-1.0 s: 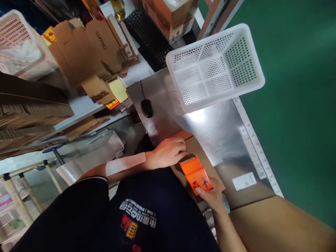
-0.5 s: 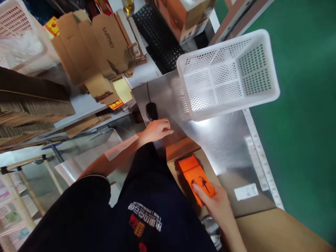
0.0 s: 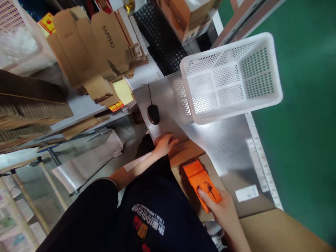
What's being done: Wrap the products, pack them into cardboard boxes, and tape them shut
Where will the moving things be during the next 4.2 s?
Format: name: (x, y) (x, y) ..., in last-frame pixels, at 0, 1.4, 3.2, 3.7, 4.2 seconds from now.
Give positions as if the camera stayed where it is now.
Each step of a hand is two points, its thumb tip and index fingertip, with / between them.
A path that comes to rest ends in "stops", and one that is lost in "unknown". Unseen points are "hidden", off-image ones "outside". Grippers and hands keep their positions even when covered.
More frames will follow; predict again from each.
orange tape dispenser: (202, 184) (225, 236) (195, 246) (214, 247) outside
small brown cardboard box: (193, 168) (216, 207) (215, 215) (206, 189) (243, 244)
left hand: (178, 141)/(176, 141) (183, 172)/(190, 158) (194, 219)/(207, 210) (221, 193)/(245, 188) outside/(205, 245)
right hand: (199, 188)/(210, 204) (226, 245)/(227, 249) (199, 248)/(186, 242) (214, 250)/(204, 245) outside

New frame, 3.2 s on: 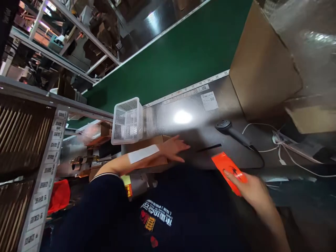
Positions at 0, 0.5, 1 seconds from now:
orange tape dispenser: (229, 172) (215, 154) (181, 169)
small brown cardboard box: (150, 154) (156, 150) (152, 146)
left hand: (183, 164)/(189, 149) (172, 136)/(167, 122) (149, 160)/(164, 167)
right hand: (223, 170)/(230, 182) (211, 156)/(219, 163) (179, 177)/(191, 177)

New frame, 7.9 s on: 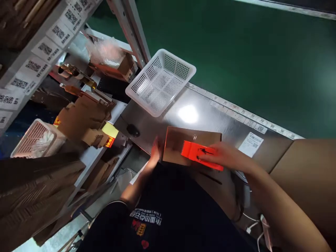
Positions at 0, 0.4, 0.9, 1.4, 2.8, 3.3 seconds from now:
orange tape dispenser: (202, 154) (250, 159) (246, 160) (183, 157) (176, 153) (235, 187)
small brown cardboard box: (191, 143) (188, 147) (186, 148) (171, 141) (182, 156) (178, 153)
left hand: (164, 140)/(163, 137) (171, 154)/(170, 135) (173, 142)/(168, 138) (160, 148)/(158, 122) (162, 154)/(165, 136) (162, 152)/(165, 130)
right hand: (197, 157)/(215, 162) (239, 160)/(258, 165) (241, 163)/(246, 167) (176, 157)/(188, 161) (170, 151)/(179, 158) (226, 184)/(242, 193)

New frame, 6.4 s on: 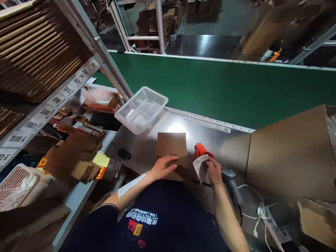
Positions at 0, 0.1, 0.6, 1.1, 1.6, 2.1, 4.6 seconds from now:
small brown cardboard box: (172, 153) (172, 153) (172, 153) (172, 153) (172, 153) (172, 153) outside
white shipping label: (201, 168) (189, 172) (183, 195) (166, 191) (171, 163) (168, 151) outside
left hand: (178, 165)/(180, 159) (178, 156)/(177, 156) (178, 179)/(176, 177) (175, 186)/(173, 181) (169, 180)/(167, 181) (142, 193)/(142, 195) outside
right hand: (204, 158)/(202, 161) (193, 163)/(193, 168) (185, 177)/(189, 183) (180, 184)/(171, 176) (178, 148)/(178, 149) (160, 147)/(166, 137) unknown

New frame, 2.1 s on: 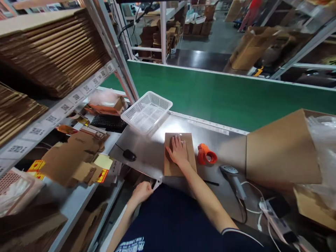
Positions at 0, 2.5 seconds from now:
small brown cardboard box: (180, 155) outside
white shipping label: (180, 149) outside
left hand: (152, 192)/(152, 194) outside

